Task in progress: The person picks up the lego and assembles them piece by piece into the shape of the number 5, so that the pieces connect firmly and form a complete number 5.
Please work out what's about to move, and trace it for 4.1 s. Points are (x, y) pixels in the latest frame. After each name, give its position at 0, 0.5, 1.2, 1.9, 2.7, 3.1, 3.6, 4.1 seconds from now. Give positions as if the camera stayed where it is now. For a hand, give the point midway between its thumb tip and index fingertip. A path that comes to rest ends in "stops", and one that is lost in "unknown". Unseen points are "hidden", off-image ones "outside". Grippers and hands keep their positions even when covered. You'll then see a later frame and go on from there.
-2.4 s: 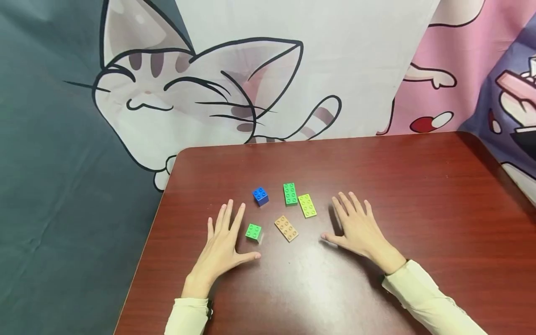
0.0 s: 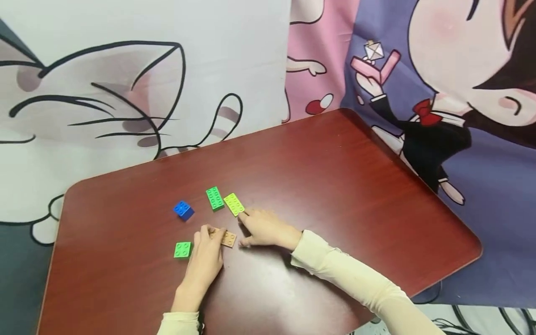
light green 2x2 lego brick: (183, 249) (183, 249) (181, 246) (205, 237) (223, 231) (228, 227) (230, 231) (229, 234)
left hand: (221, 236) (216, 242) (182, 246) (202, 241) (211, 230) (212, 236) (216, 241) (216, 242)
right hand: (239, 234) (227, 243) (231, 233) (232, 236) (226, 231) (228, 225) (228, 231) (228, 233)

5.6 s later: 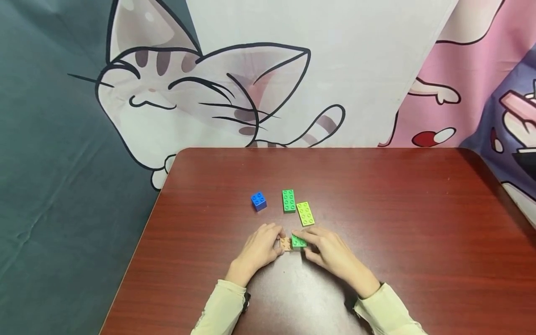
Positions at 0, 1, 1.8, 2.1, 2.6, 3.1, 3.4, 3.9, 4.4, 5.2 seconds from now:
green 2x4 lego brick: (289, 201) (289, 201) (289, 201) (289, 201) (289, 201) (291, 204) (291, 207) (290, 204) (295, 214) (292, 228)
left hand: (282, 246) (283, 247) (283, 248) (282, 246) (283, 210) (291, 203) (288, 201) (285, 202) (290, 217) (287, 231)

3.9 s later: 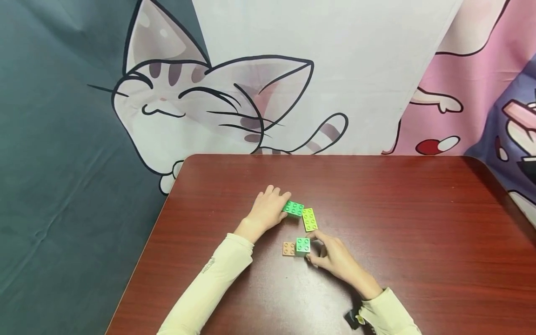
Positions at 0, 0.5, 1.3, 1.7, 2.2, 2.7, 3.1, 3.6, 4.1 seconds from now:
green 2x4 lego brick: (293, 208) (297, 217) (294, 231) (299, 237) (300, 237) (297, 241) stops
left hand: (289, 207) (293, 220) (290, 234) (295, 241) (296, 239) (290, 243) stops
right hand: (306, 251) (305, 251) (312, 243) (312, 241) (311, 240) (309, 243) stops

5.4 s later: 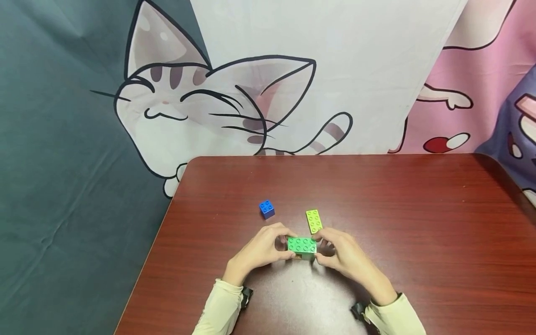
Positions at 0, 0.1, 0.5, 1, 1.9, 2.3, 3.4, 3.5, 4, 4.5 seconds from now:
blue 2x2 lego brick: (266, 208) (266, 208) (266, 208) (266, 208) (268, 209) (270, 212) (288, 235) (291, 236) (292, 240) (295, 240)
left hand: (296, 250) (296, 250) (295, 250) (264, 225) (267, 211) (270, 214) (288, 240) (289, 242) (291, 246) (294, 246)

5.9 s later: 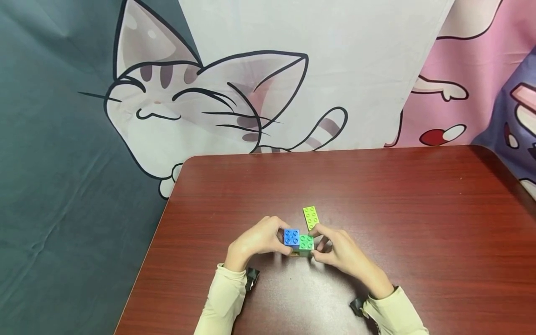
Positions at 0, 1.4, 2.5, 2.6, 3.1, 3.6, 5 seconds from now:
left hand: (292, 249) (289, 230) (289, 235) (289, 234) (296, 240) (299, 247) (298, 245)
right hand: (311, 248) (310, 248) (311, 248) (311, 248) (310, 248) (311, 248) (315, 227)

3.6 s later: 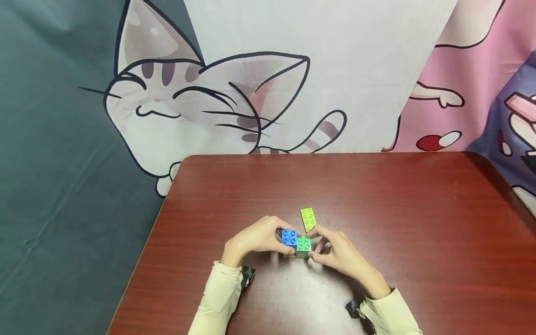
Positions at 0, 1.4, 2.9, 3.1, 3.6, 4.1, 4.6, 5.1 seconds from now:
lime 2x4 lego plate: (308, 219) (308, 218) (306, 220) (299, 230) (296, 235) stops
left hand: (297, 247) (296, 245) (281, 219) (286, 221) (289, 224) (290, 231) stops
right hand: (309, 249) (312, 228) (316, 228) (309, 235) (304, 240) stops

